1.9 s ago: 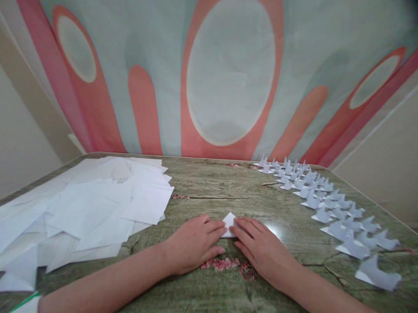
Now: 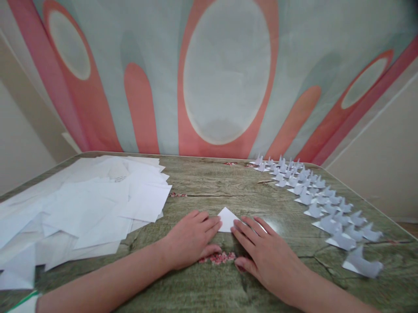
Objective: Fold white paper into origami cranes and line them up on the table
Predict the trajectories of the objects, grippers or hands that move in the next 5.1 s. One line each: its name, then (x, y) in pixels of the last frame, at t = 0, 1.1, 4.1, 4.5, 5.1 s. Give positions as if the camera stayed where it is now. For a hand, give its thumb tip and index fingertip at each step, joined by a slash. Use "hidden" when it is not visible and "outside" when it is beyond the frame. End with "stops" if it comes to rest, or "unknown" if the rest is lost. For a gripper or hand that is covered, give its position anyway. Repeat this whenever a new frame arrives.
small folded white paper: (227, 221) (219, 212) stops
left hand: (221, 251)/(222, 226) (212, 239)/(206, 223) (209, 240)/(204, 230) (206, 237)/(202, 231) (204, 221)/(209, 208)
right hand: (235, 260)/(231, 231) (229, 245)/(225, 221) unknown

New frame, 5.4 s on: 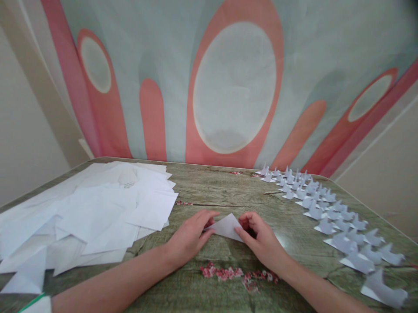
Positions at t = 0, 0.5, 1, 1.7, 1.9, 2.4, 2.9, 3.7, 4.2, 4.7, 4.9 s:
left hand: (211, 230)/(219, 217) (218, 240)/(223, 220) (217, 240)/(226, 223) (213, 233)/(225, 227) (213, 233)/(225, 227) (219, 243)/(225, 239) (210, 243)/(217, 242) (217, 245)/(229, 237) (218, 240)/(228, 239) (217, 231)/(223, 235) (216, 230)/(219, 229)
right hand: (239, 228)/(240, 224) (239, 229)/(238, 229) (239, 231)/(241, 231) (238, 234)/(236, 237) (238, 233)/(237, 237) (238, 233)/(238, 238) (245, 229)/(248, 233) (243, 246)/(230, 236) (241, 243)/(232, 242) (237, 225)/(239, 233) (234, 220)/(240, 229)

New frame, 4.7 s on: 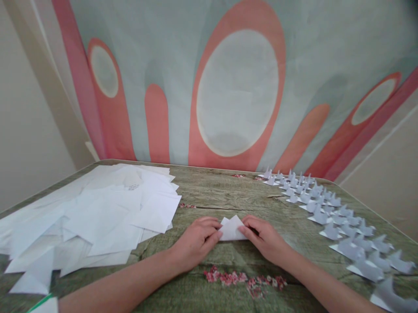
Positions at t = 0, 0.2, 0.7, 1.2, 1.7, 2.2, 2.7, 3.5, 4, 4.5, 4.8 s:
left hand: (221, 234)/(227, 238) (220, 233)/(223, 232) (230, 267)/(236, 234) (217, 252)/(235, 237) (211, 241)/(228, 234) (213, 242)/(225, 226) (219, 239)/(226, 227) (215, 244)/(221, 232) (217, 233)/(221, 217) (217, 241)/(226, 230) (218, 240)/(225, 231)
right hand: (241, 228)/(243, 236) (238, 223)/(244, 233) (234, 223)/(239, 228) (235, 226)/(236, 226) (233, 226)/(234, 226) (234, 248)/(234, 247) (233, 236)/(240, 247) (236, 241)/(242, 251) (234, 227)/(240, 235) (235, 223)/(239, 231) (234, 222)/(238, 229)

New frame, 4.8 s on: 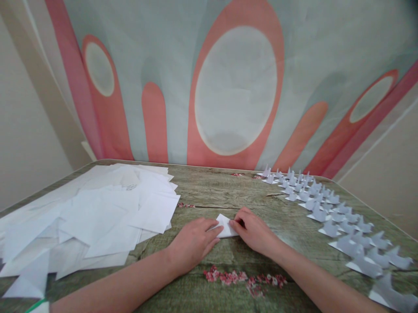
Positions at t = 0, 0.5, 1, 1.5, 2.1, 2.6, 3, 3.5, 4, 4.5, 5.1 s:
right hand: (233, 222)/(237, 229) (234, 225)/(230, 221) stops

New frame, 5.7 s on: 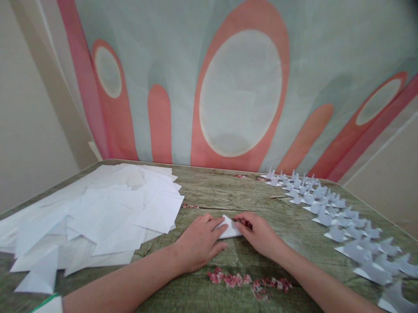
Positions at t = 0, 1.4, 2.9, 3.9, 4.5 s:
left hand: (226, 247)/(230, 227) (232, 247)/(234, 225) (233, 250)/(233, 223) (242, 270)/(237, 236) (239, 264)/(226, 240)
right hand: (239, 224)/(234, 222) (238, 247)/(231, 230) (247, 250)/(256, 238) (245, 241)/(236, 232) (245, 240)/(237, 233)

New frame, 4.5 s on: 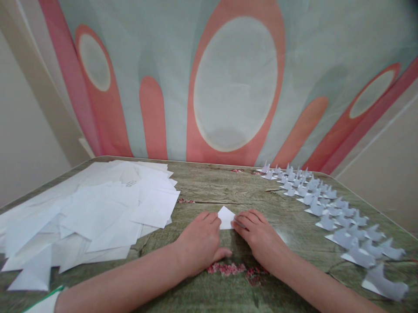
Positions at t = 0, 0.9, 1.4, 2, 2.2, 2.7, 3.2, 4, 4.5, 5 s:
small folded white paper: (226, 219) (226, 220) (227, 219) (231, 220) (230, 223) (230, 226) (232, 225) (233, 230) (231, 224) (229, 222)
left hand: (233, 255)/(221, 233) (218, 254)/(209, 240) (215, 246)/(209, 240) (213, 226)/(221, 216) (218, 226)/(224, 217) (226, 233)/(232, 216) (225, 234)/(234, 217) (215, 236)/(224, 237) (225, 238)/(227, 234) (224, 232)/(225, 233)
right hand: (240, 232)/(232, 226) (253, 236)/(251, 236) (242, 225)/(240, 216) (240, 228)/(238, 221) (241, 226)/(240, 231) (239, 228)/(241, 236) (239, 226)/(242, 235) (249, 226)/(236, 225) (250, 223)/(235, 222) (241, 238)/(233, 236)

